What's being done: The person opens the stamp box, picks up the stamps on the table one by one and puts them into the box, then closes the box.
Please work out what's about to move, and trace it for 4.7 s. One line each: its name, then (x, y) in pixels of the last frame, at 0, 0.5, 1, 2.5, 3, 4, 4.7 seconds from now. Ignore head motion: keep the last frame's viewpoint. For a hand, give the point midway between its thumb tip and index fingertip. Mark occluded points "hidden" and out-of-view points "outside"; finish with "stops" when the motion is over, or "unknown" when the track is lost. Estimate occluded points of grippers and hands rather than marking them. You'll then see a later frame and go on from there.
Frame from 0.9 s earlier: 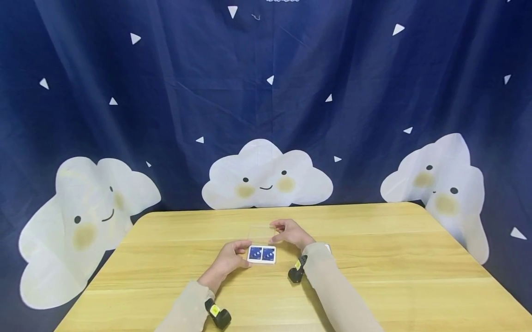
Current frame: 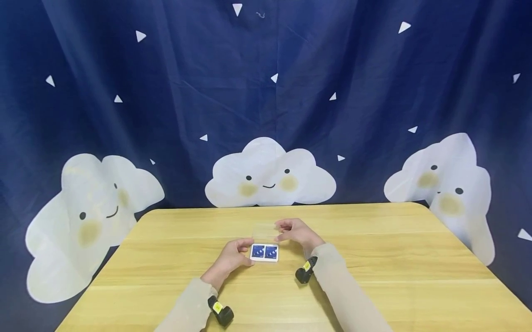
right hand: (274, 234) (276, 237) (275, 245) (271, 251) stops

